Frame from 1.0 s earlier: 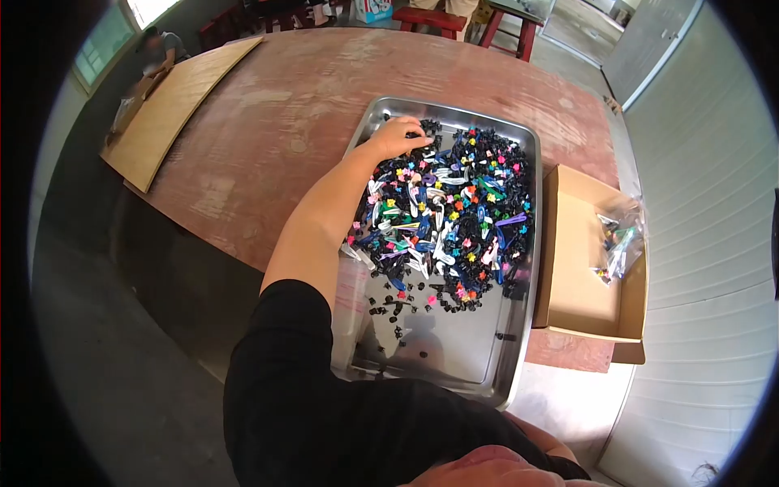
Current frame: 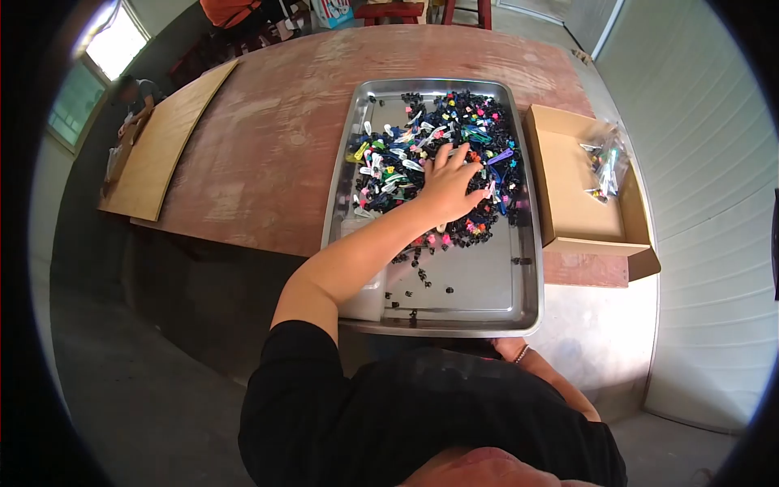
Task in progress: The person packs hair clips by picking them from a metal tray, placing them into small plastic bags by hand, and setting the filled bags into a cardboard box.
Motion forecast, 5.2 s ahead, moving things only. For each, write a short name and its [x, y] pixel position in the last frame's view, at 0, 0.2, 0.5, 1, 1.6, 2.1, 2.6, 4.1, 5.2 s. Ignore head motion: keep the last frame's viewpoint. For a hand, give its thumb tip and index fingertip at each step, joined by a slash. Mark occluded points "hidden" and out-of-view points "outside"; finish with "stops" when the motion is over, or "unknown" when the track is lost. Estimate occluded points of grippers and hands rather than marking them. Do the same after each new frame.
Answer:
pile of assorted hair clips: [441, 168] [448, 169] [448, 168] [454, 167] [453, 173] [459, 170] [466, 172] [437, 178] [437, 178]
small clear plastic zip bag: [365, 292] [365, 292] [365, 292] [365, 292] [365, 292] [365, 292] [365, 292] [369, 280] [368, 277]
left hand: [483, 194]/[476, 168] [416, 149]/[394, 130] [405, 149]/[380, 141] [461, 136]/[450, 127] [450, 144]/[442, 131] [434, 130]/[424, 124] [478, 220]/[480, 186] [394, 215]/[398, 207] [366, 251]/[377, 235]
right hand: [498, 344]/[494, 329] [502, 345]/[496, 333] [495, 359]/[489, 352] [484, 348]/[476, 336] [489, 354]/[484, 342] [500, 353]/[492, 342] [492, 368]/[482, 357] [403, 285]/[389, 272] [390, 282]/[387, 280]

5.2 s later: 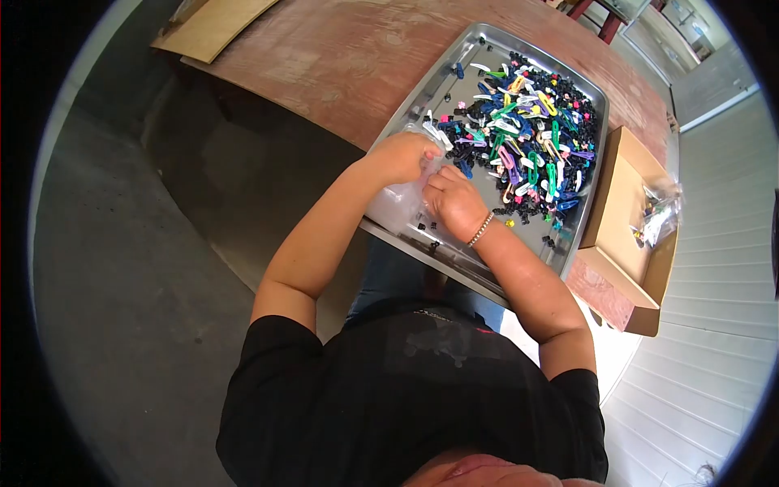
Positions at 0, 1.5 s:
small clear plastic zip bag: [404, 192] [474, 164]
left hand: [418, 164]/[437, 155] [486, 153]/[490, 131]
right hand: [431, 203]/[430, 199] [497, 155]/[499, 141]

